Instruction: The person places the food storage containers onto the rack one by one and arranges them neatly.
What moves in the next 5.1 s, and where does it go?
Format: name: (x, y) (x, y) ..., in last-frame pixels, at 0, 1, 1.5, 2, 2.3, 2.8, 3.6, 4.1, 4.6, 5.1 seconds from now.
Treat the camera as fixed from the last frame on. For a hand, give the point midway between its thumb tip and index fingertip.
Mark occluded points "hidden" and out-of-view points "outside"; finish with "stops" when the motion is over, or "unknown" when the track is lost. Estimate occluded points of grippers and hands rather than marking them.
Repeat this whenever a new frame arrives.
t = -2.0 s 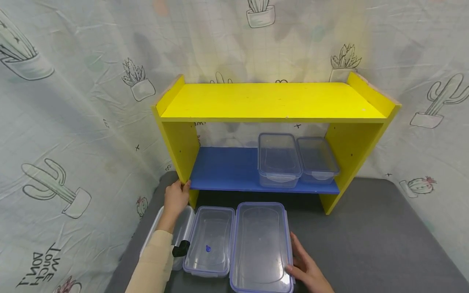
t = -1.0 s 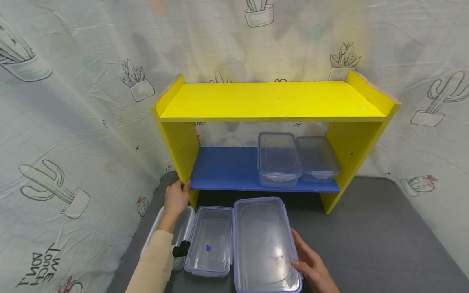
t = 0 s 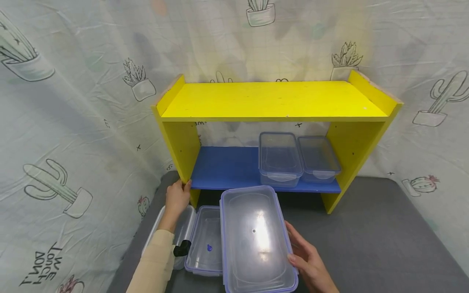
large clear container with blue-rimmed lid: (256, 239) (243, 229) (240, 224) (239, 216) (236, 211) (230, 206) (226, 198) (225, 190) (225, 185) (225, 180)
right hand: (285, 238) (274, 230) (271, 225) (269, 218) (266, 214) (260, 210) (254, 202) (251, 195) (251, 190) (249, 186)

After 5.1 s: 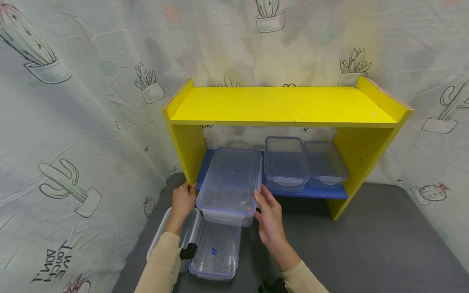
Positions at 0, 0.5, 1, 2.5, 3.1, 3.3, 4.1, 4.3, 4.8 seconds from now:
large clear container with blue-rimmed lid: (231, 183) (231, 180) (230, 180) (231, 171) (233, 167) (233, 165) (234, 161) stops
right hand: (256, 189) (255, 187) (258, 195) (229, 205) (233, 197) (234, 194) (237, 187) stops

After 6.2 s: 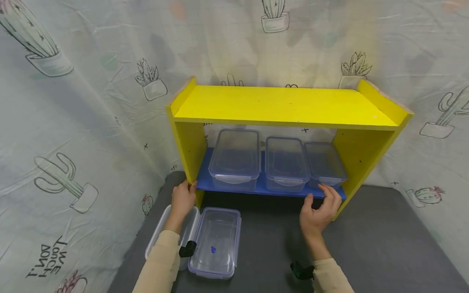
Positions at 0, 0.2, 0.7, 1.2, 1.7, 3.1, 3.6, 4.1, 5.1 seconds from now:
left hand: (192, 186) (191, 186) (191, 186) (191, 186) (192, 187) (156, 215) (152, 231) (153, 241) (149, 238)
right hand: (315, 191) (329, 193) (349, 191) (352, 187) (343, 192) stops

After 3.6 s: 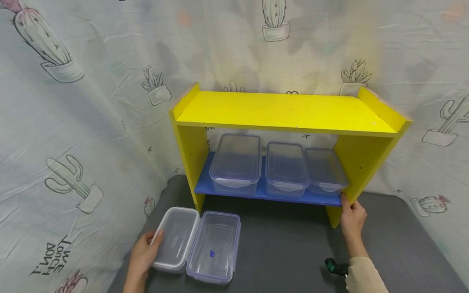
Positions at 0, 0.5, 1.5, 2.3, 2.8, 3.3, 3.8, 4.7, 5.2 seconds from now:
clear container with white lid: (175, 239) (175, 239) (177, 238) (173, 233) (163, 227) (163, 220) (166, 211) (179, 195) (181, 181)
left hand: (152, 233) (153, 243) (150, 241) (143, 239) (133, 239) (131, 236) (132, 233) (142, 216) (141, 203)

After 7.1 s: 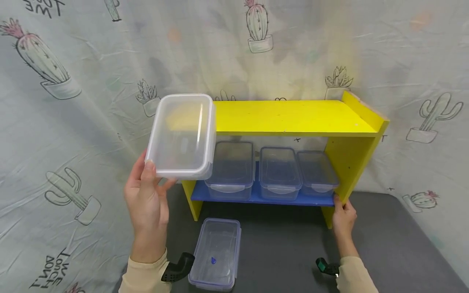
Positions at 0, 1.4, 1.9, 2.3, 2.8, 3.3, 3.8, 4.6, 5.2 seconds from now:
clear container with white lid: (182, 137) (191, 112) (192, 112) (193, 112) (195, 108) (200, 104) (201, 103) stops
left hand: (149, 154) (158, 113) (155, 108) (176, 119) (195, 119) (195, 113) (199, 111) (200, 125) (204, 181)

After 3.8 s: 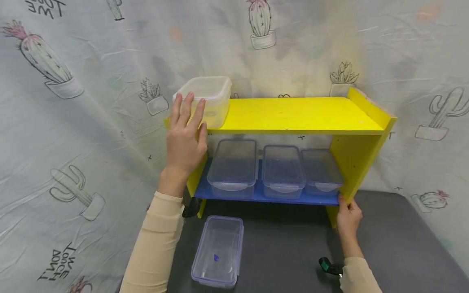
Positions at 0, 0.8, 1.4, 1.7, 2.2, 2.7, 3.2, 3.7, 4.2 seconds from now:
medium clear container with blue spot: (218, 251) (218, 251) (218, 251) (218, 251) (218, 251) (218, 251) (219, 251) (220, 249) (227, 247)
left hand: (200, 110) (201, 124) (206, 179) (212, 197) (210, 214) (203, 222) (206, 245) (206, 246) (207, 242)

